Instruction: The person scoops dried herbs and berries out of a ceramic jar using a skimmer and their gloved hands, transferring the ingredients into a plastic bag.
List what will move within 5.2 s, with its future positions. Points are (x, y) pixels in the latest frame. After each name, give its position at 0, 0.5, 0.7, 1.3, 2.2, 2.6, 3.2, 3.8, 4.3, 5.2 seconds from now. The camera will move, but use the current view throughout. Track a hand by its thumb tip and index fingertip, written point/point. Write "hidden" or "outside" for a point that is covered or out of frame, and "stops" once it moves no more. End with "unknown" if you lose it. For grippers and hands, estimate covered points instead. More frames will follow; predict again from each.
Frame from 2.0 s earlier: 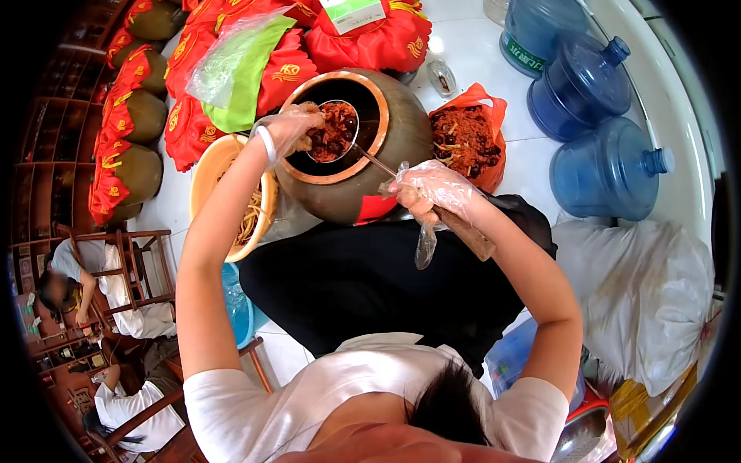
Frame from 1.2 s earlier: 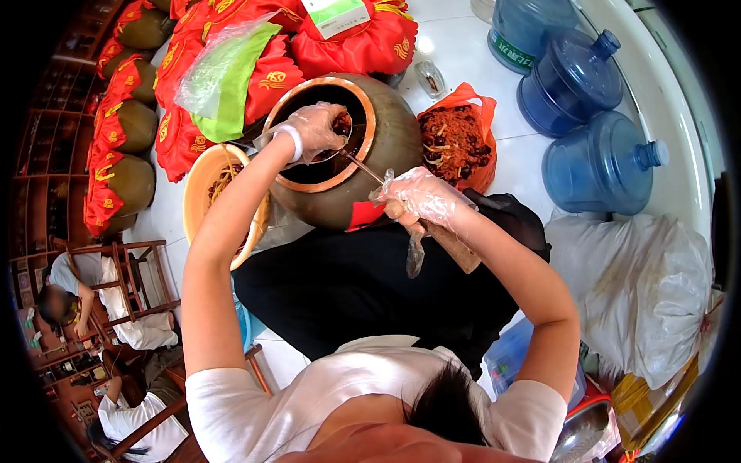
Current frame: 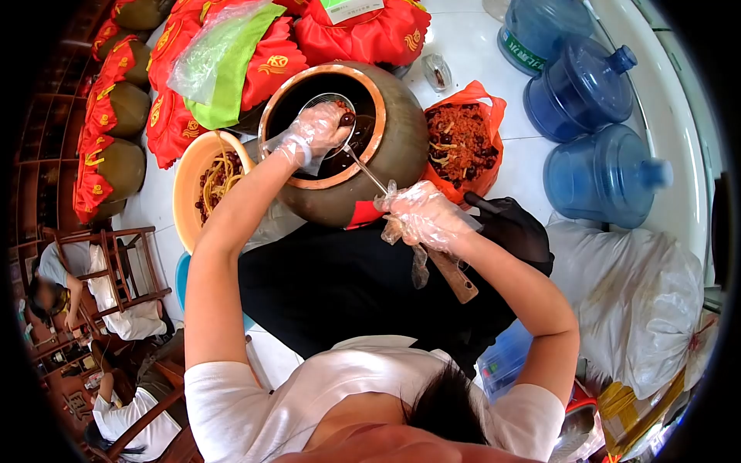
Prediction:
scoop of red berries and dates: (346, 119) (333, 120) hidden hidden hidden (329, 129) (344, 125) hidden hidden hidden
left hand: (346, 128)/(339, 117) (333, 129)/(335, 103) (355, 127)/(351, 115) (355, 117)/(342, 122) (350, 110)/(345, 110) (320, 105)/(327, 98) (334, 128)/(311, 129) (345, 109)/(326, 99) (346, 107)/(338, 112) (348, 109)/(341, 122)
right hand: (380, 208)/(386, 217) (388, 201)/(397, 215) (388, 199)/(382, 205) (385, 207)/(381, 212) (388, 196)/(397, 210) (389, 207)/(387, 207) (387, 196)/(388, 206) (386, 197)/(393, 213) (383, 198)/(386, 211) (389, 194)/(390, 207)

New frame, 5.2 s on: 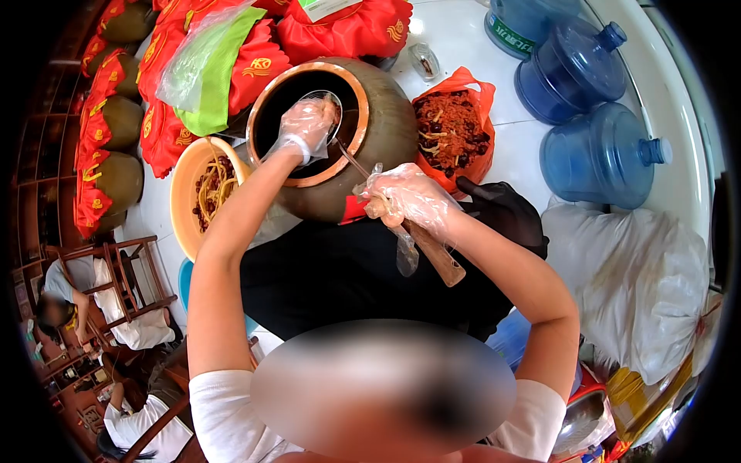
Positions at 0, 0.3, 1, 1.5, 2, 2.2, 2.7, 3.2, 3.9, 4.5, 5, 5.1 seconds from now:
metal skimmer with wooden handle: (355, 163) (356, 165) (359, 166) (356, 161) (357, 164) (352, 165) (336, 168) (328, 180) (337, 164) (344, 176) (358, 171) (358, 169)
scoop of red berries and dates: hidden hidden hidden (336, 113) (320, 125) (301, 128) (278, 131) (269, 129) (279, 117) (296, 135) (310, 124) (311, 122)
left hand: (331, 105)/(326, 119) (327, 102)/(325, 117) (329, 106)/(322, 105) (326, 106)/(319, 112) (315, 109)/(318, 103) (286, 93)/(297, 94) (268, 124)/(269, 123) (309, 127)/(290, 120) (307, 122)/(305, 125) (264, 91)/(266, 102) (258, 82)/(255, 99) (255, 80)/(252, 97)
right hand: (371, 187)/(373, 200) (371, 190)/(375, 203) (371, 188)/(376, 202) (369, 190)/(377, 205) (372, 190)/(374, 200) (379, 186)/(376, 198) (380, 192)/(371, 204) (368, 206)/(359, 220) (372, 192)/(368, 205) (373, 198)/(368, 211) (382, 200)/(376, 211) (384, 199)/(378, 210)

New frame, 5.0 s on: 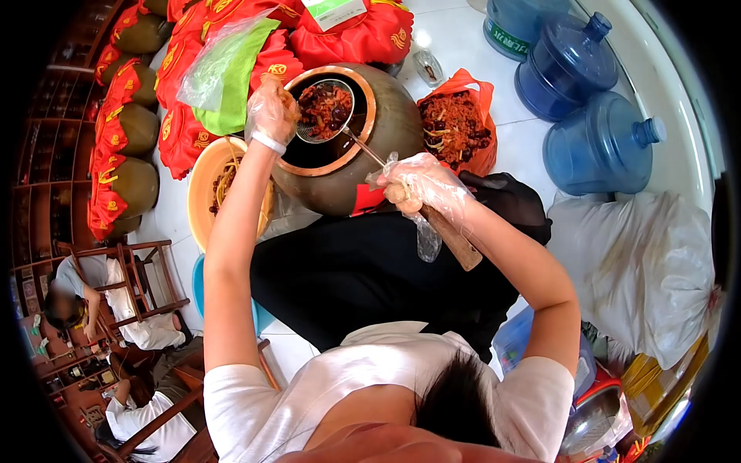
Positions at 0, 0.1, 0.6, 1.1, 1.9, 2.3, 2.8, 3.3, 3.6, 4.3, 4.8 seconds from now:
metal skimmer with wooden handle: (366, 148) (366, 148) (369, 146) (371, 146) (361, 150) (411, 123) (521, 136) (489, 157) (491, 165) (487, 163) (493, 156)
scoop of red berries and dates: (324, 109) (325, 107) (327, 104) (331, 104) (312, 116) (330, 84) (477, 83) hidden hidden hidden hidden
left hand: (278, 79)/(275, 94) (275, 78)/(272, 93) (272, 77)/(273, 91) (299, 91)/(294, 99) (275, 87)/(290, 82) (231, 76)/(249, 69) (281, 93)/(289, 93) (292, 96)/(300, 95) stops
right hand: (388, 173)/(383, 184) (389, 173)/(384, 184) (393, 174)/(387, 184) (393, 171)/(390, 184) (394, 171)/(389, 182) (458, 144)/(439, 163) (542, 178)/(538, 181) (496, 195)/(500, 195) (501, 204)/(505, 201) (498, 201)/(500, 195) (499, 197)/(500, 196)

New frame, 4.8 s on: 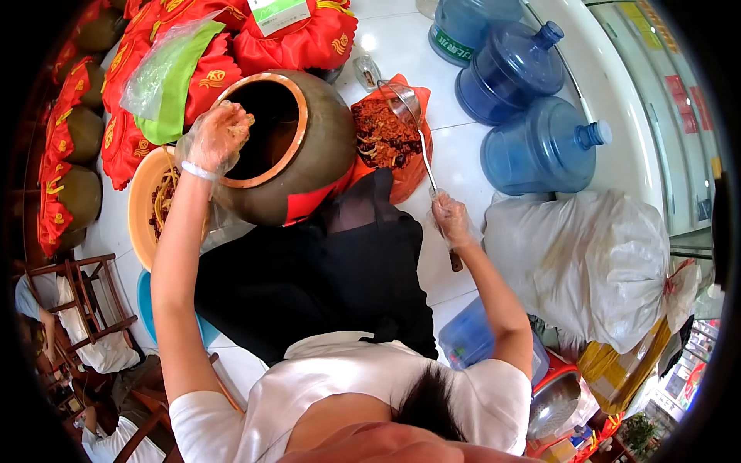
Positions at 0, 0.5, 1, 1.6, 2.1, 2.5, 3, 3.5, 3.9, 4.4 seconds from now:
metal skimmer with wooden handle: (427, 162) (391, 120) (334, 122) (307, 97) (301, 102) (305, 92) (428, 112) (425, 163) stops
left hand: (228, 109)/(235, 109) (254, 92)/(266, 90) (247, 122)/(245, 112) (217, 119)/(225, 119) (215, 118)/(224, 118) (225, 118)/(229, 115) (228, 102)/(235, 103) (225, 116)/(232, 116) (225, 118)/(231, 117) (281, 107)/(285, 99)
right hand: (433, 202)/(434, 201) (426, 157)/(413, 163) (385, 105)/(386, 117) (424, 101)/(429, 106) (421, 83)/(427, 90) (352, 97)/(360, 117) (456, 176)/(453, 178) (451, 217)/(456, 207) (441, 217)/(448, 209) (450, 210)/(441, 216)

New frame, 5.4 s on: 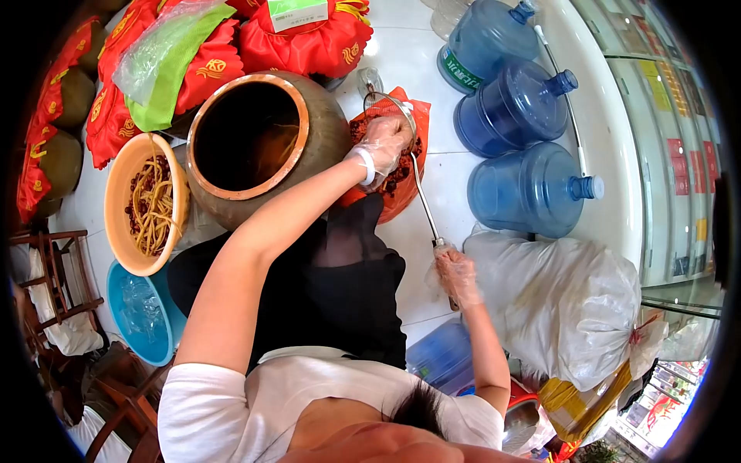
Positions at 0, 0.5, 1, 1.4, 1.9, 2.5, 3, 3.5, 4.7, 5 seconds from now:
metal skimmer with wooden handle: (421, 194) (415, 191) (413, 187) (421, 185) (426, 192) (452, 184) (403, 111) (266, 135) hidden hidden
left hand: (410, 134)/(405, 139) (397, 125)/(398, 126) (381, 146)/(380, 143) (396, 144)/(390, 152) (407, 151)/(406, 146) (378, 163)/(386, 155) (229, 91)/(232, 71) (179, 120)/(180, 102) (168, 134)/(164, 109) (164, 122)/(173, 107)
right hand: (435, 253)/(433, 258) (429, 249)/(430, 249) (430, 242)/(436, 238) (432, 244)/(440, 233) (450, 247)/(459, 222) (466, 243)/(477, 222) (443, 210)/(445, 180) (286, 147)/(288, 137) (296, 142)/(297, 138) (273, 133)/(273, 126)

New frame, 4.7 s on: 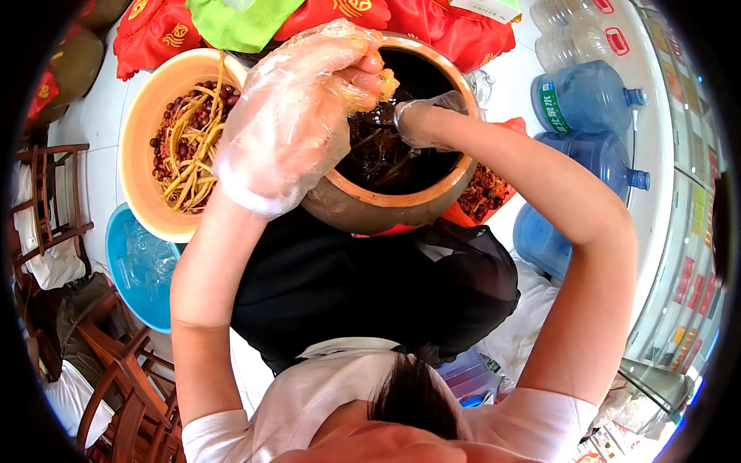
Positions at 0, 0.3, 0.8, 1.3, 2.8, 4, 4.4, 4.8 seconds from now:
metal skimmer with wooden handle: hidden hidden (390, 124) (417, 146) (505, 234) (467, 225) (451, 219) (454, 217)
scoop of red berries and dates: hidden hidden hidden (350, 131) (400, 193) (425, 151) (450, 135) (460, 124)
left hand: (348, 96)/(372, 51) (346, 68)/(364, 50) (360, 75)/(379, 54) (363, 54)/(369, 36) (338, 56)/(344, 60) (407, 104)/(397, 88) (430, 134)/(429, 94) (423, 127)/(426, 114)
right hand: (425, 139)/(422, 132) (411, 121)/(408, 110) (439, 149)/(431, 136) (476, 164)/(494, 182) (527, 233)/(533, 242) (499, 277)/(491, 291) (467, 291)/(463, 286) (467, 288)/(460, 292)

